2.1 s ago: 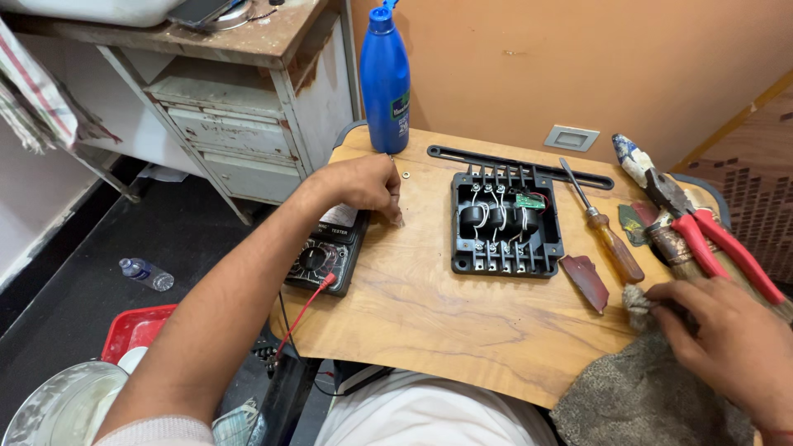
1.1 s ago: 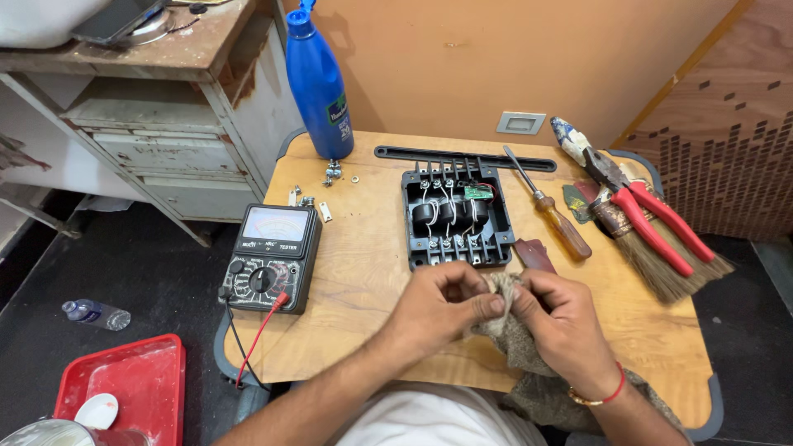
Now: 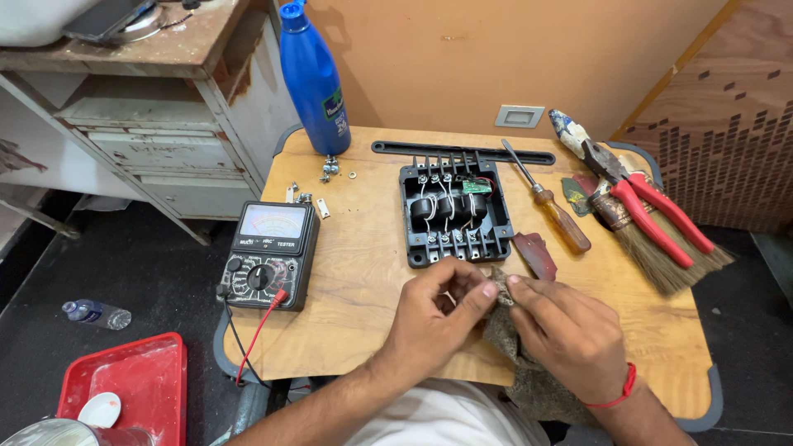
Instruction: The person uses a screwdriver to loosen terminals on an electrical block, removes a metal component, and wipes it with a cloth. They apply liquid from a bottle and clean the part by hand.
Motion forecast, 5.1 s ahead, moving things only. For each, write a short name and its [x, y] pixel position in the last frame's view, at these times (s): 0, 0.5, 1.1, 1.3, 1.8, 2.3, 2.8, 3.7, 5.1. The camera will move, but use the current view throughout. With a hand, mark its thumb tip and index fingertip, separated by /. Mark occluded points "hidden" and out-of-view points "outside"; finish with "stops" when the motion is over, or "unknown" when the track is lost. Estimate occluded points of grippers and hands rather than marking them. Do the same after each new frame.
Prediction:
small flat metal contact strip: [501, 292] [493, 292] [495, 295] [501, 290] [502, 300] [493, 279] [496, 280] [472, 309] hidden
dark red sandpaper piece: [535, 255] [535, 255] [535, 255] [535, 255] [535, 255] [535, 254] [553, 246] [549, 263] [518, 277]
left hand: [492, 294]/[484, 296] [487, 301]/[486, 292] [478, 299]/[480, 286] [478, 298]/[474, 287] [491, 298]/[491, 299] [486, 294]/[480, 288] [488, 273]/[479, 277] [482, 276]/[468, 279] [504, 271]/[493, 270]
right hand: [514, 301]/[516, 286] [503, 302]/[499, 272] [506, 301]/[508, 284] [515, 299]/[516, 283] [519, 304]/[519, 306] [536, 263]/[551, 241] [569, 243]/[564, 222] [583, 284]/[571, 259] [538, 286]/[542, 271]

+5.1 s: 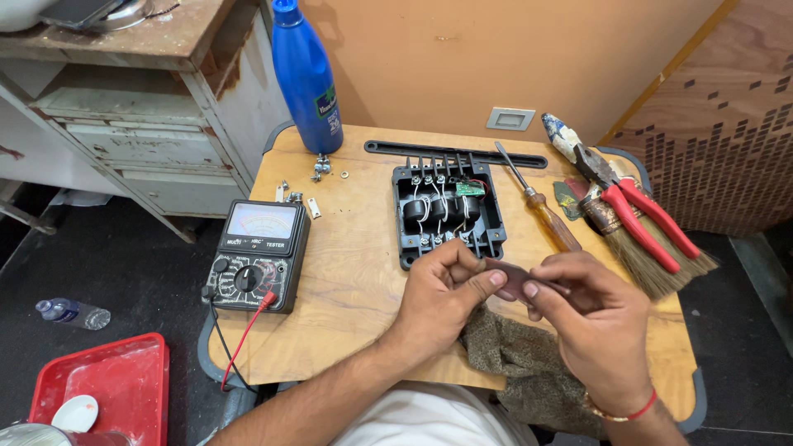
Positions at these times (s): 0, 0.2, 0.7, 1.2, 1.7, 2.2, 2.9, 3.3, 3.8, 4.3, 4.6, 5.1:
dark red sandpaper piece: [512, 280] [505, 276] [520, 280] [511, 280] [521, 297] [521, 276] [472, 262] [475, 255] [467, 259] [464, 252] [469, 246] [504, 235]
left hand: [498, 274]/[486, 272] [487, 272]/[495, 262] [495, 270]/[496, 255] [488, 279]/[488, 266] [490, 286]/[494, 281] [446, 235]/[472, 233] [401, 246]/[427, 163] [389, 264]/[411, 162] [383, 267]/[407, 155] [389, 261]/[407, 156] [388, 232]/[423, 164] [386, 204]/[470, 191]
right hand: [532, 289]/[536, 274] [533, 285]/[533, 281] [542, 302]/[542, 272] [523, 297]/[517, 276] [552, 278]/[505, 301] [539, 278]/[517, 289] [476, 288]/[492, 250] [478, 276]/[481, 235] [473, 276]/[475, 238] [464, 272]/[467, 234] [468, 259]/[477, 222] [508, 259]/[507, 215]

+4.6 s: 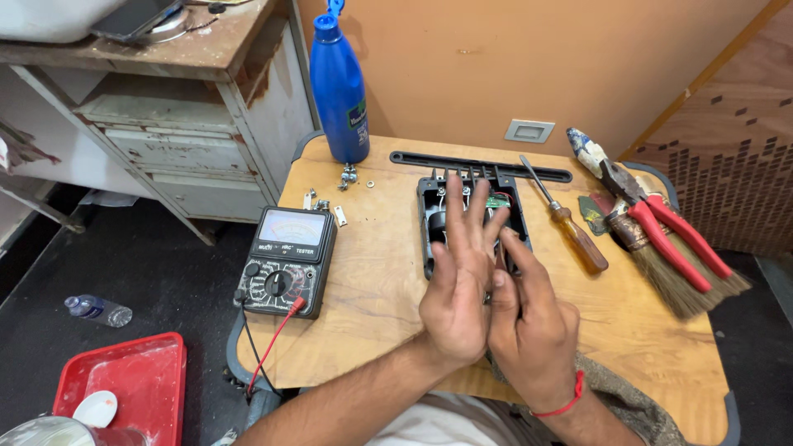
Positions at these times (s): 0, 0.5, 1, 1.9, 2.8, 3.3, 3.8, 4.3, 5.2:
small flat metal contact strip: [488, 296] [482, 273] [484, 276] [487, 283] [495, 291] [484, 281] stops
dark red sandpaper piece: [502, 258] [538, 248] [479, 270] [498, 251] [507, 248] [494, 265] [488, 274] [504, 249] [498, 264]
left hand: [427, 241]/[457, 176] [418, 214]/[499, 204] [420, 212]/[485, 204] [409, 206]/[484, 193] [407, 216]/[491, 193] [391, 212]/[478, 186] [392, 209]/[484, 183] [393, 208]/[483, 177] [406, 212]/[484, 187]
right hand: [499, 271]/[510, 235] [539, 273]/[540, 229] [485, 288]/[479, 254] [503, 278]/[496, 240] [509, 278]/[500, 245] [500, 294]/[493, 257] [497, 301]/[485, 265] [510, 282]/[499, 247] [510, 287]/[502, 252]

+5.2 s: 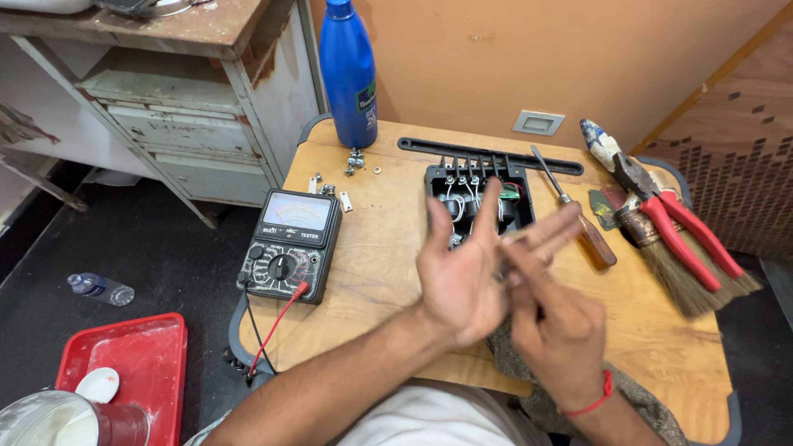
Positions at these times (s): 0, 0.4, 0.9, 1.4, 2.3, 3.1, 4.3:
dark red sandpaper piece: [509, 254] [527, 241] [516, 265] [517, 252] [531, 253] [509, 251] [512, 251]
left hand: [418, 197]/[497, 174] [421, 195]/[506, 171] [411, 199]/[494, 155] [414, 203]/[496, 165] [429, 219]/[495, 167] [416, 211]/[479, 169] [417, 198]/[511, 174]
right hand: [521, 278]/[514, 242] [526, 264]/[527, 230] [520, 278]/[521, 242] [514, 282]/[515, 255] [525, 278]/[528, 258] [513, 274]/[513, 249] [517, 273]/[514, 244]

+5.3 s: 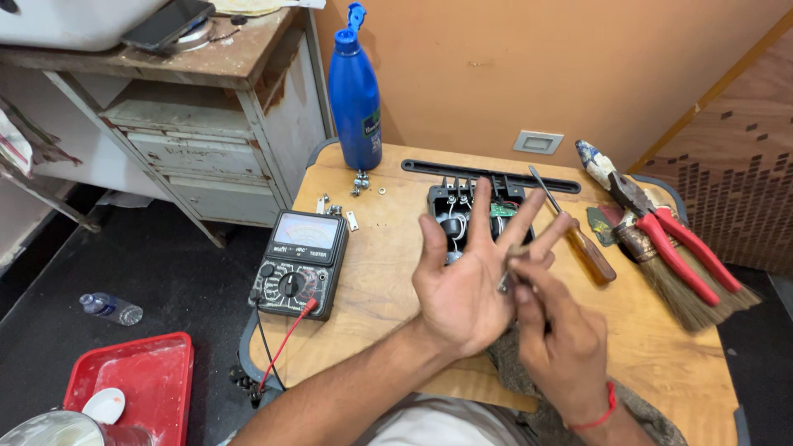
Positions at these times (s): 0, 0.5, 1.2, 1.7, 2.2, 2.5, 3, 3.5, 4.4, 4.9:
small flat metal contact strip: [504, 282] [509, 292] [512, 290] [513, 288] [505, 289] [503, 283] [510, 288] [518, 293] [532, 270] [566, 270]
dark red sandpaper piece: [517, 265] [520, 265] [529, 264] [526, 261] [513, 273] [512, 275] [530, 272] [538, 272] [575, 265] [603, 247]
left hand: [411, 218]/[487, 174] [416, 223]/[491, 180] [417, 222]/[495, 176] [412, 227]/[488, 172] [408, 220]/[484, 165] [400, 226]/[491, 171] [434, 246]/[499, 178] [434, 243]/[495, 183] [445, 253]/[507, 172] [555, 278]/[550, 261]
right hand: [519, 290]/[520, 265] [522, 286]/[519, 263] [528, 287]/[528, 261] [529, 282]/[530, 257] [514, 299]/[514, 271] [517, 295]/[520, 269] [522, 298]/[527, 280] [529, 289]/[534, 270] [548, 289]/[557, 275] [592, 274]/[592, 258]

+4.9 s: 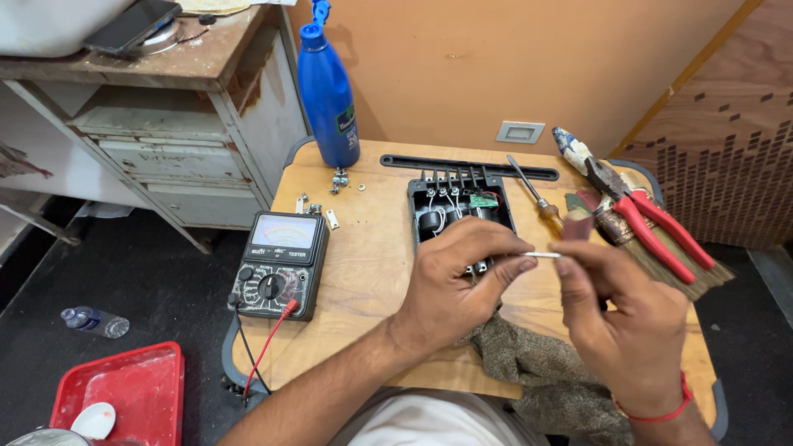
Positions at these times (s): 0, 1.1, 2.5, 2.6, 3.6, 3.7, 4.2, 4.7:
small flat metal contact strip: [540, 255] [528, 277] [532, 289] [532, 287] [542, 287] [543, 287] [545, 291] [538, 285]
dark red sandpaper piece: [576, 230] [546, 266] [553, 260] [554, 259] [554, 265] [562, 250] [574, 264] [569, 263]
left hand: [530, 263]/[523, 247] [504, 273]/[520, 276] [510, 279]/[517, 279] [514, 280]/[519, 281] [528, 289]/[530, 285] [526, 292]/[533, 289] [530, 288]/[528, 293] [510, 287]/[524, 289]
right hand: [567, 258]/[566, 242] [546, 283]/[548, 266] [550, 290]/[553, 270] [548, 289]/[552, 270] [551, 284]/[556, 268] [559, 270]/[563, 256] [569, 286]/[575, 268] [565, 283]/[568, 268]

